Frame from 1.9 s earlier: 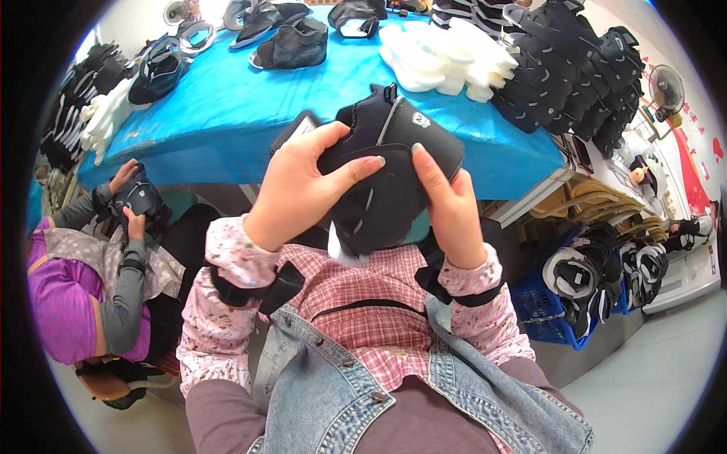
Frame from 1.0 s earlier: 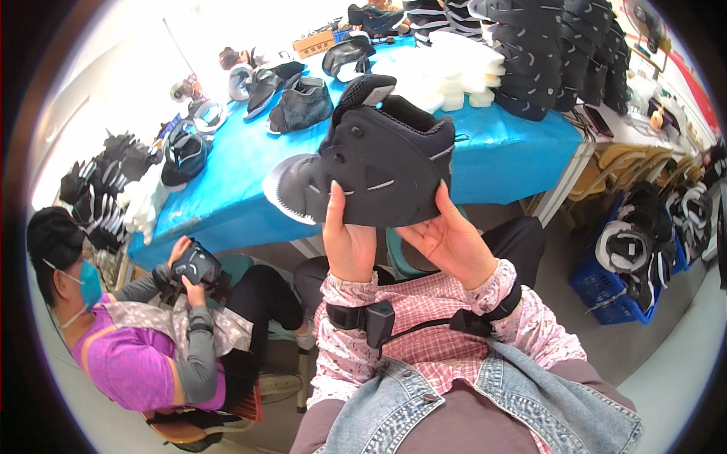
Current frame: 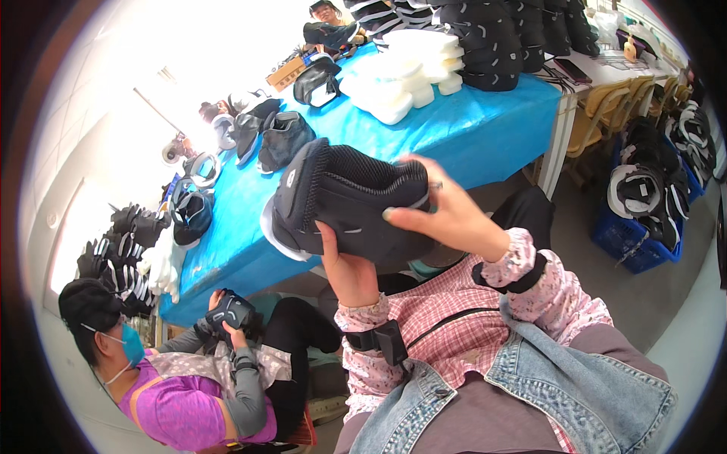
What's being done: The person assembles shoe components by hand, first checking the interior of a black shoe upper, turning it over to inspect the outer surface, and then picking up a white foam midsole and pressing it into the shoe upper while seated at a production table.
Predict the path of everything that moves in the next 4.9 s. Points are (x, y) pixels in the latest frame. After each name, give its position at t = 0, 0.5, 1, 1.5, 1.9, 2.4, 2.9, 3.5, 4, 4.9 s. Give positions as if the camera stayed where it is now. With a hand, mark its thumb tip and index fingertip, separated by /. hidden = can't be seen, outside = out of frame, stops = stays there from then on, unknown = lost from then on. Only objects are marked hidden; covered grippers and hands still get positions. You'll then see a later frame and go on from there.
black shoe upper with white logo: (344, 210) (322, 229) (339, 241) (346, 222) (349, 224) (367, 152) outside outside outside outside
left hand: (315, 225)/(324, 201) (327, 240)/(319, 219) (368, 255)/(337, 245) (363, 254)/(338, 228) (355, 253)/(343, 227) (349, 278)/(347, 208) (366, 283)/(344, 270) (370, 290)/(347, 272) (367, 294)/(344, 276) (364, 295)/(342, 279)
right hand: (390, 212)/(391, 165) (381, 216)/(383, 192) (393, 204)/(384, 194) (414, 184)/(398, 170) (410, 201)/(400, 183) (461, 156)/(450, 127) outside outside outside (481, 41)/(462, 32)

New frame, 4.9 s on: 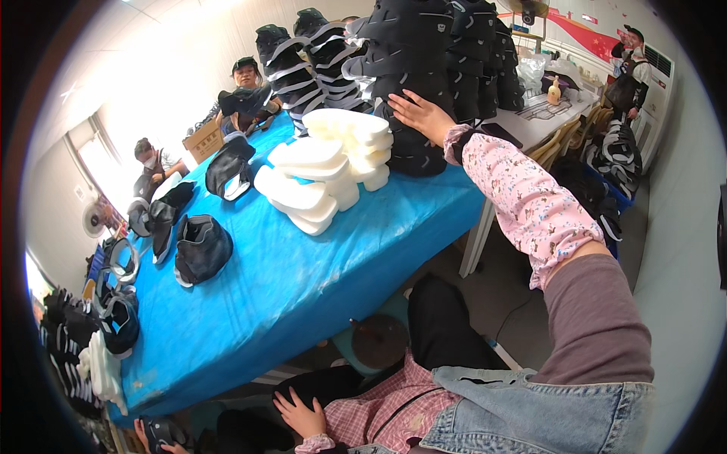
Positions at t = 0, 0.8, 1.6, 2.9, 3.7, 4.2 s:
left hand: (315, 399)/(289, 387) (315, 399)/(289, 386) (313, 400)/(288, 389) (344, 384)/(330, 365) unknown
right hand: (416, 119)/(396, 108) (345, 35)/(351, 7) (369, 68)/(354, 52) (429, 120)/(436, 99) (412, 100)/(419, 72) (400, 214)/(398, 206)

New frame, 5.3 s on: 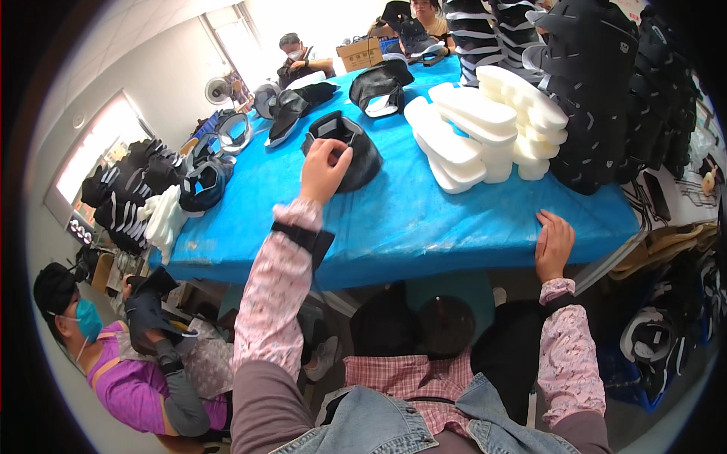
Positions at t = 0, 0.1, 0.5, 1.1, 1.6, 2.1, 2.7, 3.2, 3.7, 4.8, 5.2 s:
inside-out black shoe upper: (345, 152) (358, 181) (367, 213) (365, 203) stops
white scalloped foam piece: (473, 108) (473, 108) (473, 108) (473, 108) (454, 108) (457, 107) (408, 84) (457, 80) (476, 220) (340, 254) (352, 312)
left hand: (350, 148)/(345, 147) (320, 179)/(318, 183) (338, 234)/(289, 203) (497, 126)/(493, 99) (441, 98)/(444, 103) (465, 117)/(438, 90) (384, 69)/(383, 71) (437, 102)/(434, 79) (374, 265)/(392, 230) (235, 355)/(248, 301) (234, 400)/(244, 344)

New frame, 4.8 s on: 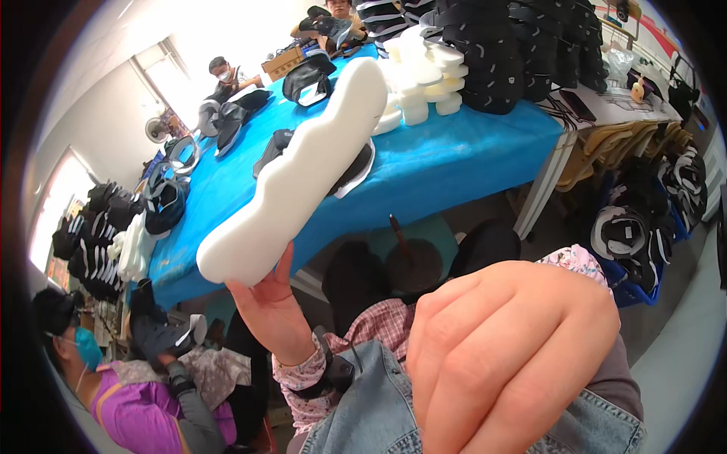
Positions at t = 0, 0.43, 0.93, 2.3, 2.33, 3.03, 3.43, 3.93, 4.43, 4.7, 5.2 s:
white scalloped foam piece: (298, 176) (314, 210) (376, 245) (307, 277) (306, 277) (308, 280) (308, 279) (304, 278) stops
left hand: (219, 283)/(227, 236) (220, 321)/(226, 265) (246, 315)/(261, 264) (301, 348)/(264, 264) (299, 345)/(264, 264) (297, 330)/(273, 259) (296, 326)/(287, 262) (285, 315)/(280, 262) (291, 325)/(286, 265) (290, 326)/(268, 261) (289, 335)/(269, 263)

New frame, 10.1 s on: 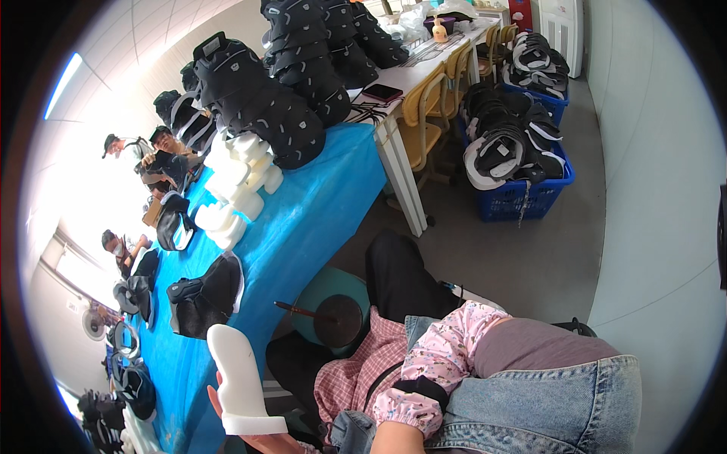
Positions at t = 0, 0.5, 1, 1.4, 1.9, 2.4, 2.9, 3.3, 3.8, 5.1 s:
white scalloped foam piece: (240, 388) (240, 387) (239, 387) (242, 389) (274, 387) (284, 385) (286, 389) (288, 394) (293, 391) (288, 373)
left hand: (239, 429)/(208, 388) (241, 429)/(208, 387) (242, 427)/(208, 386) (259, 430)/(211, 391) (296, 408)/(227, 379) (293, 410)/(235, 389) (285, 411)/(233, 390) (281, 419)/(233, 389) (299, 407)/(242, 383) (301, 382)/(271, 372)
right hand: outside outside outside outside (314, 397)/(284, 352) (306, 373)/(279, 324) (308, 379)/(270, 319) (311, 381)/(272, 322) (312, 388)/(288, 358) (313, 375)/(276, 359)

